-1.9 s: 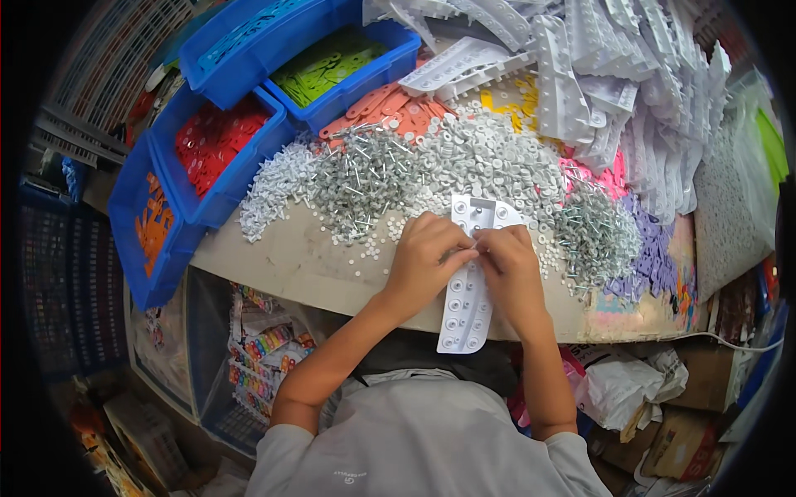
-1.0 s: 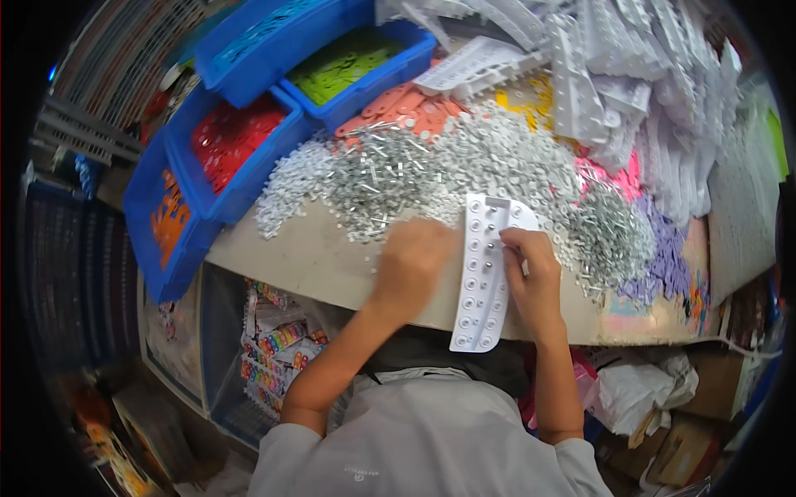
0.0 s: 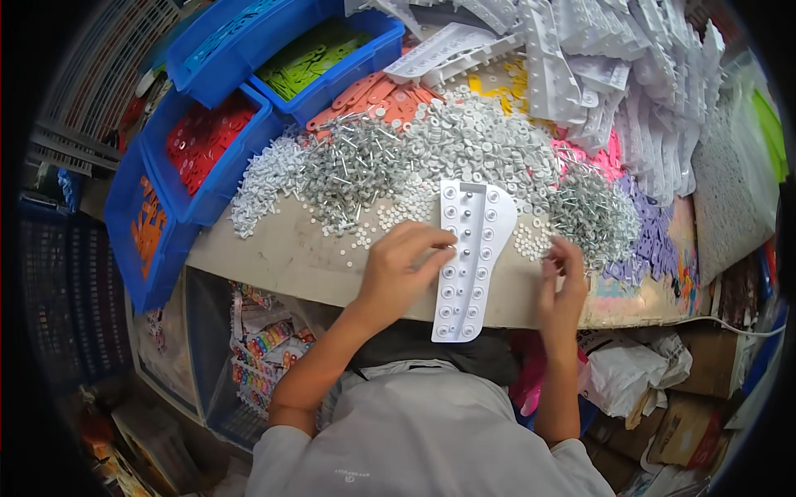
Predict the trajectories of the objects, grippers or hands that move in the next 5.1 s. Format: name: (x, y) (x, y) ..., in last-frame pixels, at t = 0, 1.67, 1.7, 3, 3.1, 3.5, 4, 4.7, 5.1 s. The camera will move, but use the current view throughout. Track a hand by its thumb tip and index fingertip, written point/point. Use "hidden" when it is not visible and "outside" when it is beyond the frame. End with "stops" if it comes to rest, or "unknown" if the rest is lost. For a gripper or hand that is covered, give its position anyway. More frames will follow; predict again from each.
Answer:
left hand: (441, 251)/(446, 239) (349, 234)/(356, 226) (348, 235)/(356, 227) (461, 311)/(462, 300) (460, 319)/(464, 304) (448, 350)/(462, 300) (447, 336)/(457, 291) (443, 198)/(440, 192) (438, 190)/(437, 180)
right hand: (549, 263)/(549, 255) (582, 279)/(583, 273) (582, 278)/(583, 272) (570, 273)/(570, 265) (559, 281)/(559, 272) (468, 332)/(472, 330) (481, 323)/(484, 316) (543, 226)/(548, 221) (538, 227)/(541, 223)

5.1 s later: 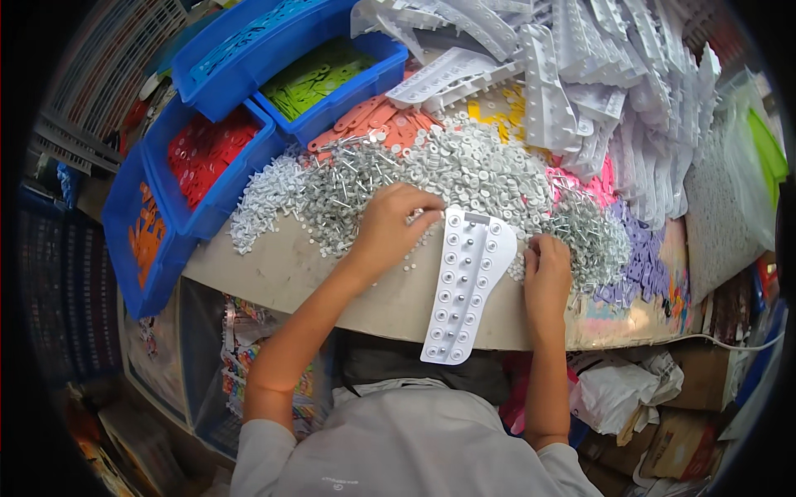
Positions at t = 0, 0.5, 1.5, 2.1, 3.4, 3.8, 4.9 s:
left hand: (434, 216)/(433, 205) (459, 222)/(456, 218) (446, 220)/(440, 217) (429, 223)/(427, 214) (460, 240)/(454, 236) (444, 229)/(440, 225) (426, 215)/(424, 207)
right hand: (530, 252)/(533, 248) (529, 232)/(530, 227) (502, 232)/(504, 223) (540, 241)/(542, 235) (499, 251)/(501, 245) (497, 251)/(501, 247) (523, 241)/(527, 236)

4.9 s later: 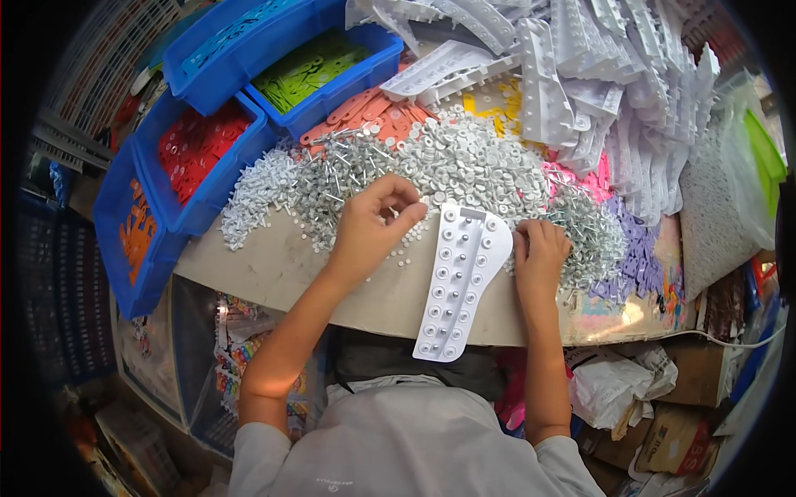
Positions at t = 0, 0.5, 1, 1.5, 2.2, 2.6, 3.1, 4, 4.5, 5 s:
left hand: (420, 209)/(418, 201) (446, 257)/(445, 251) (445, 253)/(442, 247) (416, 196)/(414, 190) (445, 276)/(444, 270) (442, 278)/(438, 270) (415, 203)/(416, 198) (399, 217)/(394, 213) (432, 276)/(427, 272) (440, 292)/(437, 287)
right hand: (518, 235)/(522, 230) (511, 257)/(511, 252) (487, 264)/(489, 257) (528, 257)/(530, 251) (519, 260)/(520, 254) (483, 283)/(484, 275) (483, 285)/(484, 277) (527, 234)/(530, 233) (477, 299)/(478, 294) (476, 302)/(478, 294)

